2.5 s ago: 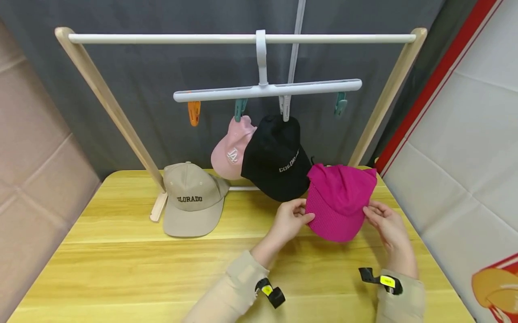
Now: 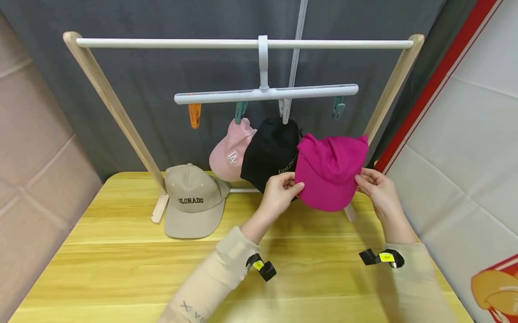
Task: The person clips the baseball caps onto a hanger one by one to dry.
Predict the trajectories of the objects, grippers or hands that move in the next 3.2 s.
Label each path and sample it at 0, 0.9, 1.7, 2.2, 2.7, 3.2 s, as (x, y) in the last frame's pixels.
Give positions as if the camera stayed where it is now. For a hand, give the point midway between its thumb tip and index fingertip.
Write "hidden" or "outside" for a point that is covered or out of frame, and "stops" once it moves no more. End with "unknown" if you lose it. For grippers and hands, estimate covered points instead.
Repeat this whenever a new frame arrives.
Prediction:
right hand: (358, 174) (361, 166) (367, 153) (378, 121) (361, 107) (351, 93)

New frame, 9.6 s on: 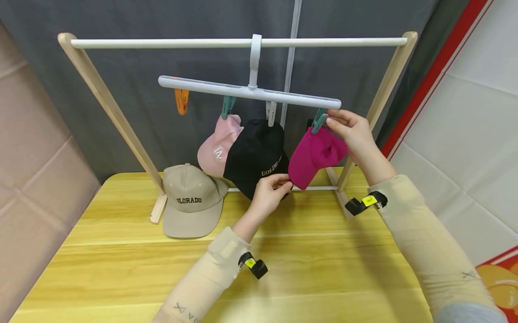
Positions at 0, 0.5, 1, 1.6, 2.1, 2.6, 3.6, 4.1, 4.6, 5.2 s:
left hand: (293, 182) (285, 190) (264, 197) (250, 202) (231, 201) (208, 201) (178, 207) (163, 210) (157, 206) (153, 206)
right hand: (328, 115) (332, 121) (333, 128) (336, 134) (331, 143) (318, 158) (257, 207) (240, 213) (235, 211) (231, 211)

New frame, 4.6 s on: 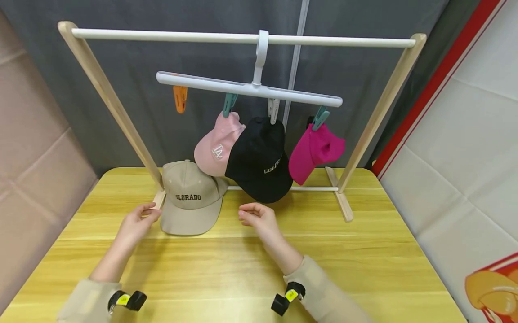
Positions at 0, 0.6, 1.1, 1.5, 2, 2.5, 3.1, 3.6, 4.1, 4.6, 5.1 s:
left hand: (155, 208) (151, 208) (155, 212) (157, 211) (159, 210) (159, 211) (159, 212) (159, 216) (161, 222) (163, 227) (164, 230)
right hand: (238, 211) (233, 211) (233, 210) (229, 209) (227, 206) (225, 207) (223, 209) (223, 211) stops

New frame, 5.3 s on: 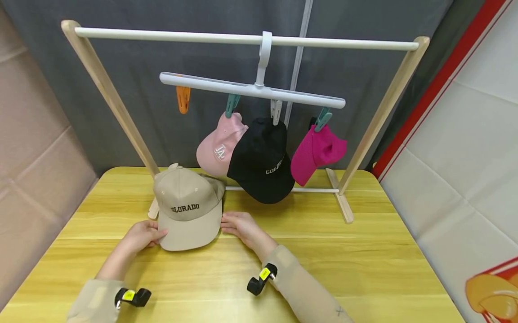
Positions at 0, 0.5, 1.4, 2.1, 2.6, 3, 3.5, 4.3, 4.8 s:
beige Colorado baseball cap: (188, 208) (188, 214) (184, 214) (180, 208) (176, 200) (174, 190) (173, 182) (173, 176) (178, 173)
left hand: (161, 232) (163, 238) (159, 238) (153, 231) (149, 222) (146, 212) (145, 203) (141, 200) (146, 194)
right hand: (221, 217) (219, 222) (214, 222) (208, 221) (205, 214) (202, 207) (201, 200) (199, 197) (202, 195)

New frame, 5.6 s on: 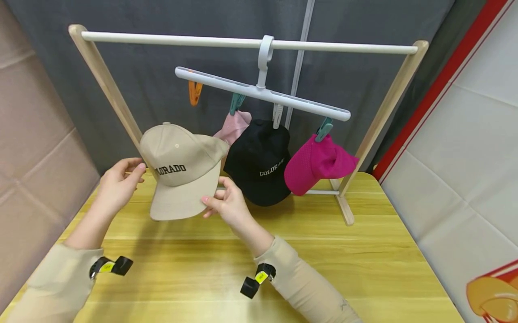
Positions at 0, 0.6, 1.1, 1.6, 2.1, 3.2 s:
left hand: (138, 163) (131, 143) (132, 127) (141, 115) (159, 103) (180, 87)

